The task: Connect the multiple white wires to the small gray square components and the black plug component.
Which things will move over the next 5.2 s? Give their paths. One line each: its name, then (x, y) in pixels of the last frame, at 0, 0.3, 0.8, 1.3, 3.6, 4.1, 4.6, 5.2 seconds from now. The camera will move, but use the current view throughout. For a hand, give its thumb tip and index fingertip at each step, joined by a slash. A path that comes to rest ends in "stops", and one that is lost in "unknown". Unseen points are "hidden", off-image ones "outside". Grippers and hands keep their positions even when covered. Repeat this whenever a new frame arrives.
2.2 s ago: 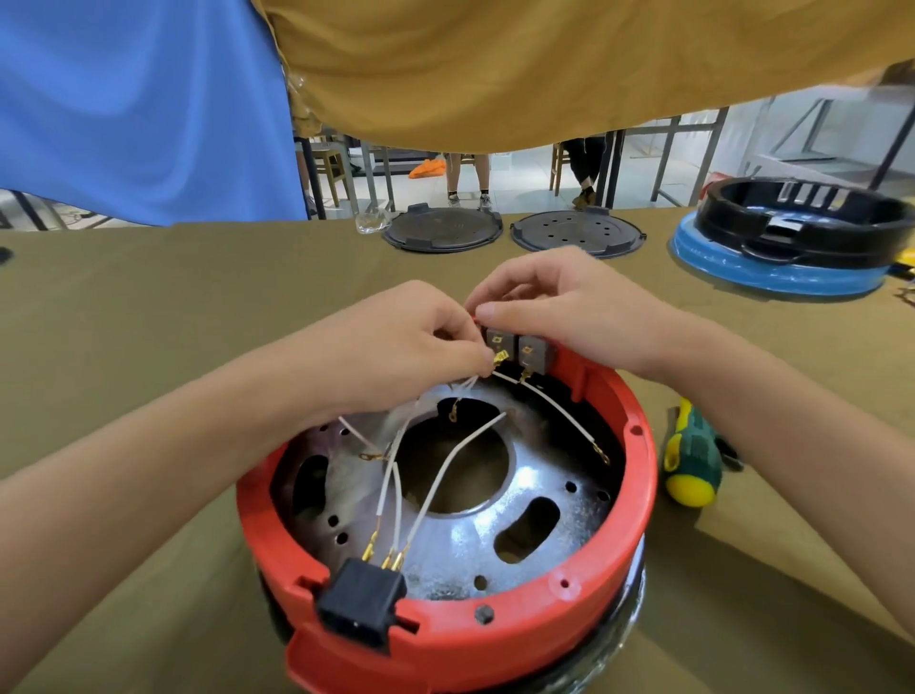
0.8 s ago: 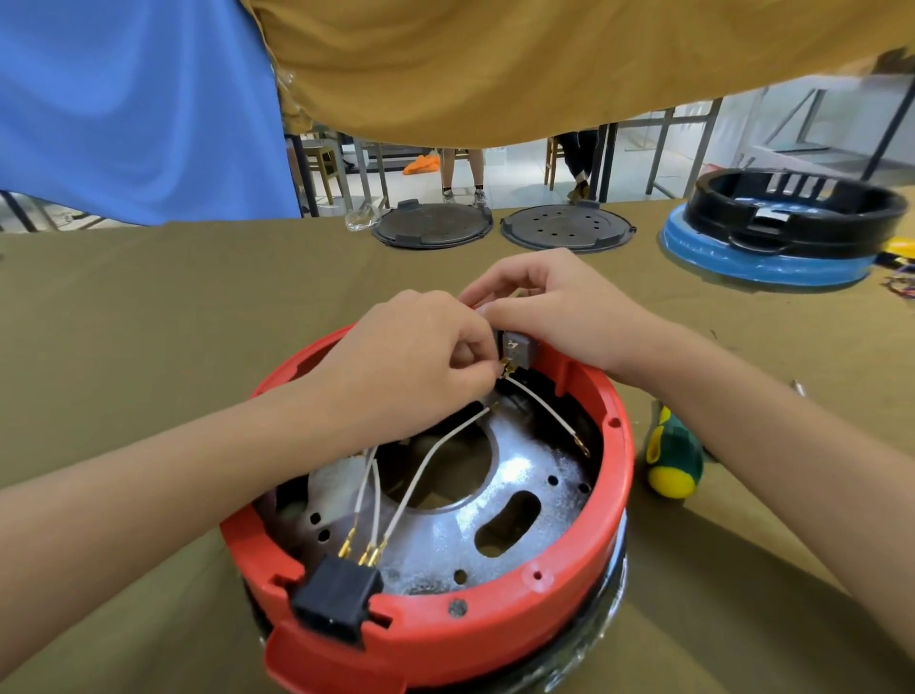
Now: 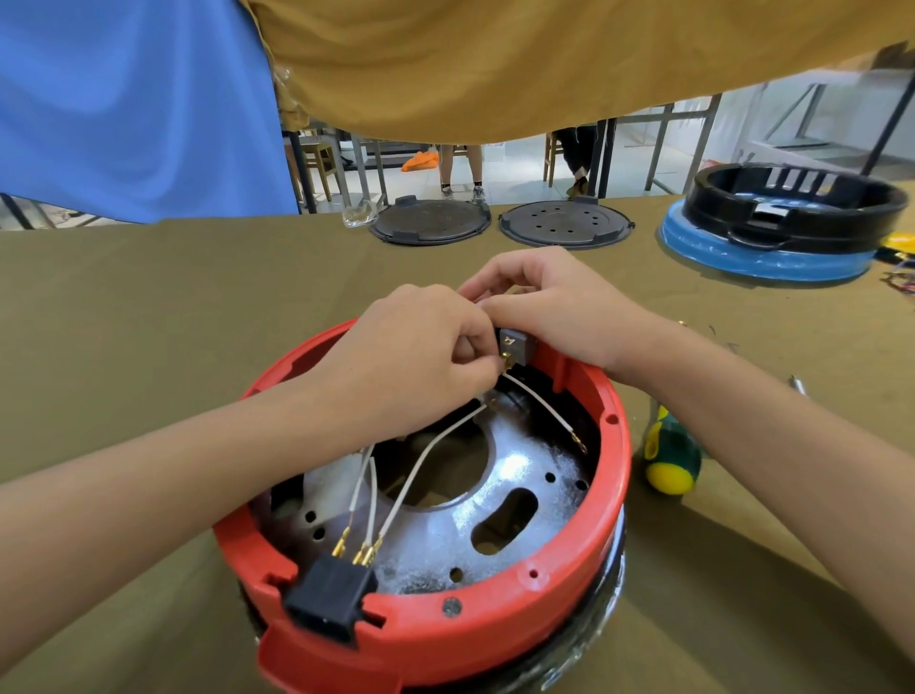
long white wire with brass terminals: (416, 464) (416, 464) (416, 464) (416, 464) hidden hidden (511, 428) (505, 400)
short white wire with brass terminals: (503, 362) (499, 366) (500, 364) hidden hidden hidden (414, 347) (421, 340)
left hand: (496, 357)/(495, 378) (492, 362)/(486, 384) (496, 356)/(490, 381) (498, 355)/(493, 379) (393, 331)/(385, 348) (397, 333)/(386, 353) (398, 340)/(388, 353) (402, 339)/(397, 360)

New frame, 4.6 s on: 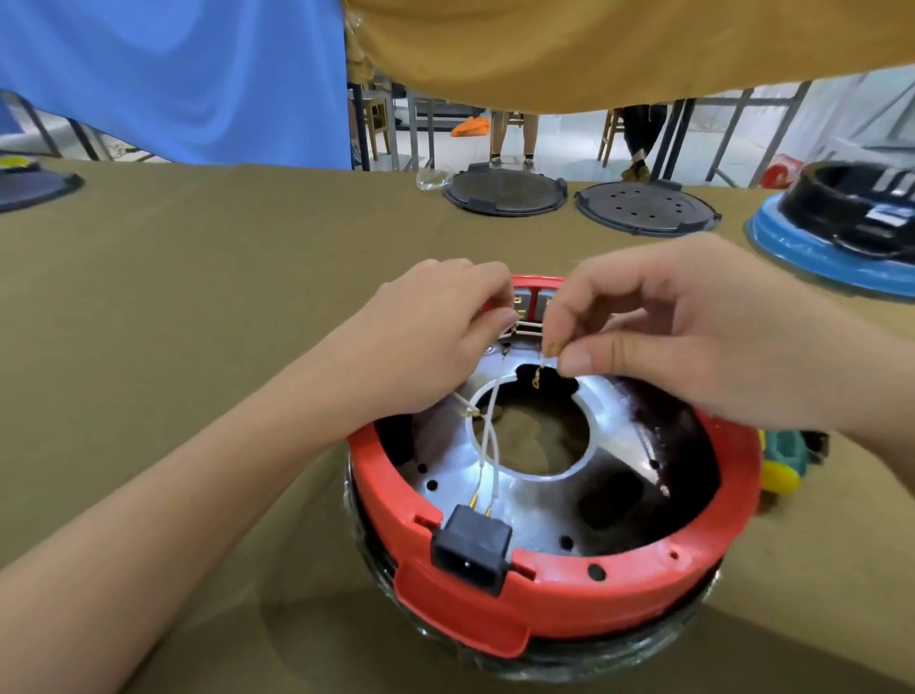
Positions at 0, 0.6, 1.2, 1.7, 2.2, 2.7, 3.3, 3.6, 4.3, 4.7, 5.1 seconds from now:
round red cooker base housing: (546, 455) (549, 452) (549, 452) (547, 459) (556, 453) (561, 452) (566, 460) stops
long white wire with brass terminals: (622, 408) (622, 381) (614, 363) (612, 366) (544, 413) (531, 412) (582, 380) (544, 434) (620, 314) (561, 336) (513, 301)
short white wire with brass terminals: (512, 318) (525, 310) (521, 326) (509, 374) (499, 480) (482, 474) (493, 475) (478, 482) (514, 482) stops
left hand: (515, 308)/(503, 320) (527, 308)/(518, 328) (512, 316)/(527, 322) (451, 347)/(445, 301) (469, 312)/(485, 288) (474, 311)/(494, 287) (475, 313)/(492, 291) (476, 312)/(491, 290) (482, 285)/(491, 275) (650, 298)/(620, 248) (594, 254)/(599, 258)
right hand: (552, 366)/(548, 353) (562, 291)/(540, 290) (546, 355)/(536, 321) (527, 368)/(513, 360) (486, 496)/(481, 479) (475, 484)/(446, 419) (491, 496)/(474, 467) (467, 482)/(465, 490) (653, 188)/(593, 226) (606, 246)/(584, 248) (636, 239)/(610, 229)

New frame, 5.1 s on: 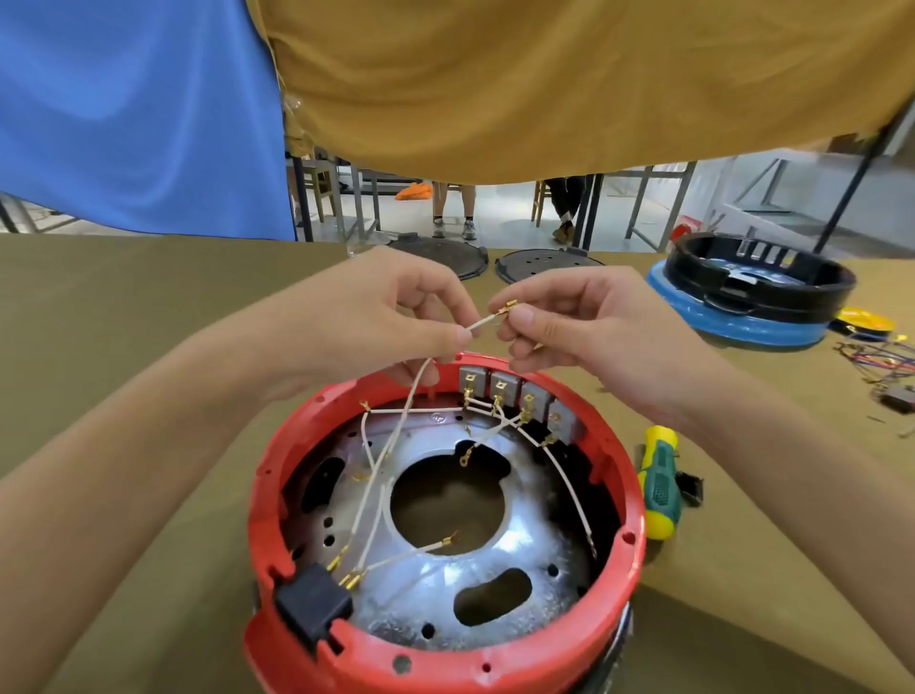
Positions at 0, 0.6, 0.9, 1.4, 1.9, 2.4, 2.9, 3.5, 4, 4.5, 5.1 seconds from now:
long white wire with brass terminals: (425, 369) (457, 324) (498, 333) (470, 362) (485, 408) (504, 437) (499, 426) (492, 416) (522, 426) (531, 430) (531, 437)
left hand: (476, 332)/(479, 336) (523, 260)/(513, 266) (509, 340)/(517, 319) (486, 343)/(483, 309) (512, 412)/(513, 424) (526, 441)/(528, 442) (539, 419)/(518, 452) (536, 422)/(530, 429) (535, 422)/(502, 445) (538, 418)/(524, 436) (536, 437)/(529, 452)
right hand: (512, 318)/(490, 309) (544, 238)/(533, 264) (552, 263)/(538, 293) (529, 295)/(513, 329) (515, 321)/(502, 347) (506, 337)/(500, 361) (505, 336)/(497, 357) (502, 341)/(500, 361) stops

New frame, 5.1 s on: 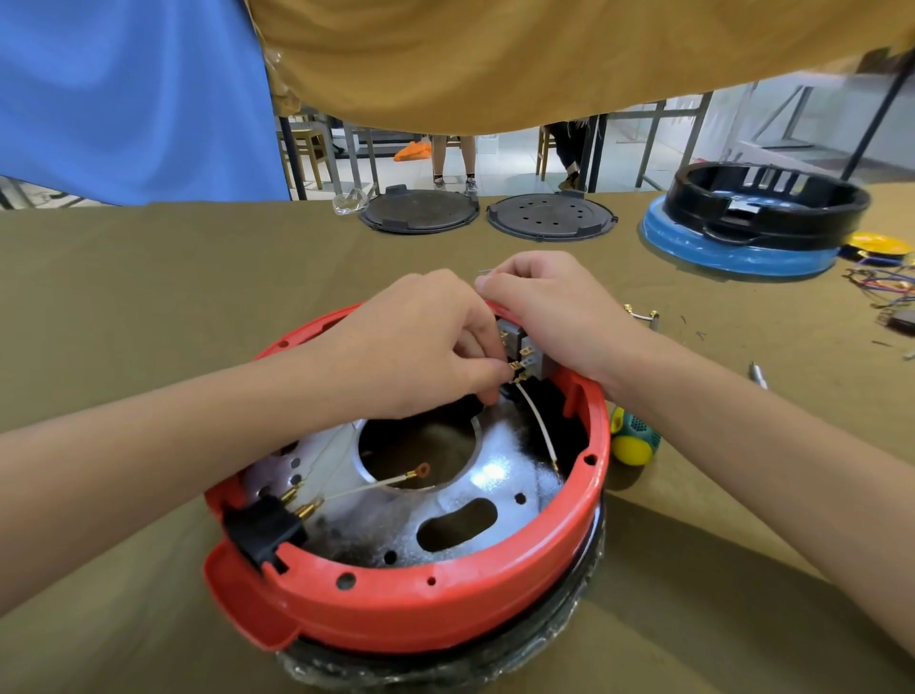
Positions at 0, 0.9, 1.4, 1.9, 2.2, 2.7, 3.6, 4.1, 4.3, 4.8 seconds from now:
round red cooker base housing: (409, 472) (407, 473) (404, 473) (401, 475) (405, 470) (417, 456) stops
long white wire with brass terminals: (503, 368) (500, 371) (499, 374) (429, 391) stops
white jumper wire with multiple brass terminals: (642, 315) (642, 315) (642, 315) (642, 315) (614, 294) (575, 264) (379, 236) (373, 241) (377, 233) (423, 283)
left hand: (511, 369)/(503, 384) (507, 367)/(509, 389) (502, 360)/(499, 370) (475, 309)/(468, 308) (406, 308)/(413, 318) (398, 298)/(401, 308) (423, 243)/(428, 251) (406, 248)/(424, 243) (419, 243)/(433, 239) (457, 271)/(459, 245)
right hand: (473, 274)/(476, 299) (475, 285)/(475, 301) (483, 266)/(471, 310) (489, 272)/(474, 304) (601, 311)/(579, 307) (577, 270)/(572, 269) (469, 272)/(457, 268) (471, 287)/(464, 282) (453, 264)/(456, 235) (440, 302)/(431, 283)

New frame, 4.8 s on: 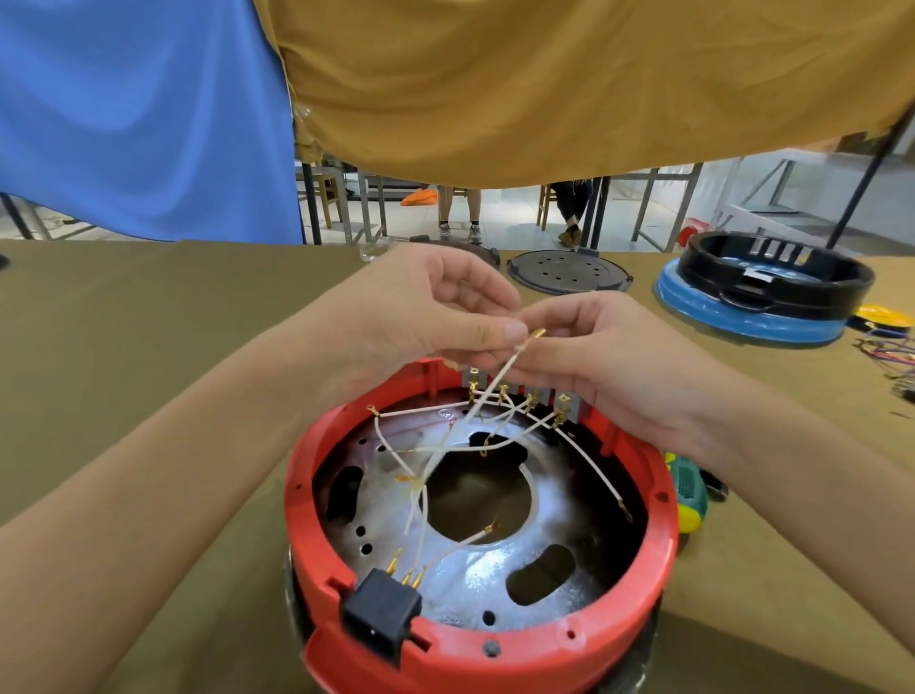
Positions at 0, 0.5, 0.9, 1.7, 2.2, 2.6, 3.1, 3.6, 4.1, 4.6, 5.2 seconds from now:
white jumper wire with multiple brass terminals: (512, 358) (530, 364) (521, 385) (523, 400) (517, 403) (517, 400) (514, 404) (510, 403) (512, 402) (510, 402) (518, 407)
left hand: (524, 340)/(521, 313) (518, 329)/(485, 338) (485, 352)/(461, 331) (478, 402)/(459, 374) (490, 386)/(478, 397) (474, 392)/(470, 392) (470, 388)/(469, 396) (468, 379)/(471, 393) (474, 387)/(492, 338) (470, 375)/(465, 381) (480, 377)/(479, 347)
right hand: (504, 367)/(489, 346) (538, 363)/(500, 332) (529, 392)/(513, 373) (529, 391)/(525, 392) (528, 393)/(525, 394) (524, 392)/(521, 393) (526, 396)/(520, 395) (521, 395)/(517, 397) (519, 392)/(516, 393) (513, 390)/(513, 390) (514, 401)/(504, 383)

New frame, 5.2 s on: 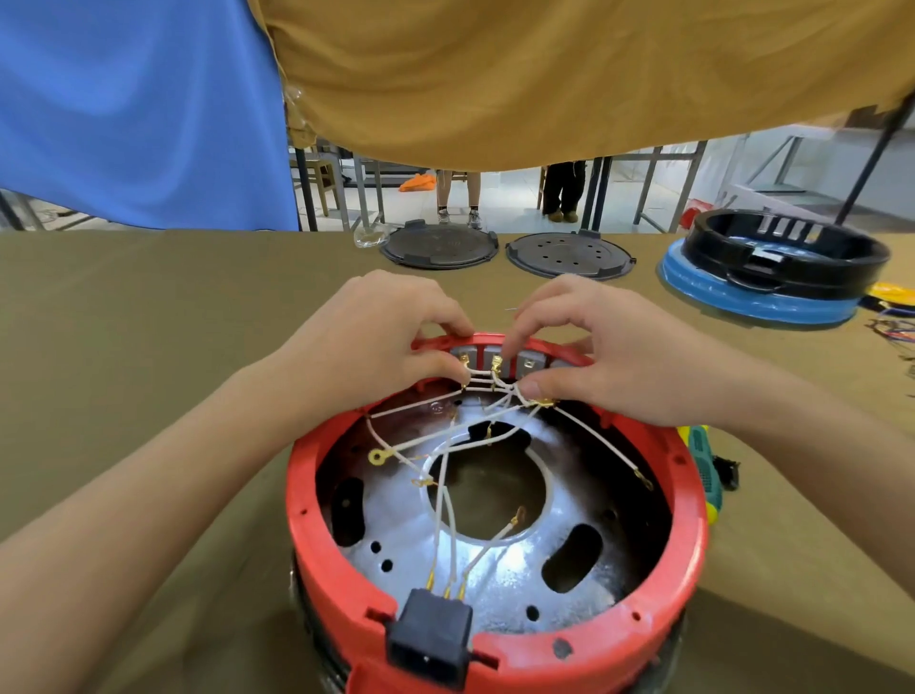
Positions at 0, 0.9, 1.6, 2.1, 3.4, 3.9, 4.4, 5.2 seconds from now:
white jumper wire with multiple brass terminals: (515, 398) (516, 398) (516, 396) (503, 405) (521, 394) (523, 394) (496, 431) (520, 406)
left hand: (476, 365)/(475, 333) (459, 361)/(477, 343) (455, 362)/(476, 332) (460, 369)/(488, 336) (498, 369)/(480, 369) (500, 365)/(500, 331) (496, 373)/(506, 338) (492, 378)/(507, 342)
right hand: (512, 390)/(501, 371) (516, 389)/(503, 379) (519, 384)/(508, 375) (511, 409)/(503, 402) (524, 363)/(509, 350) (521, 360)/(507, 335) (485, 380)/(494, 343) (549, 349)/(516, 322)

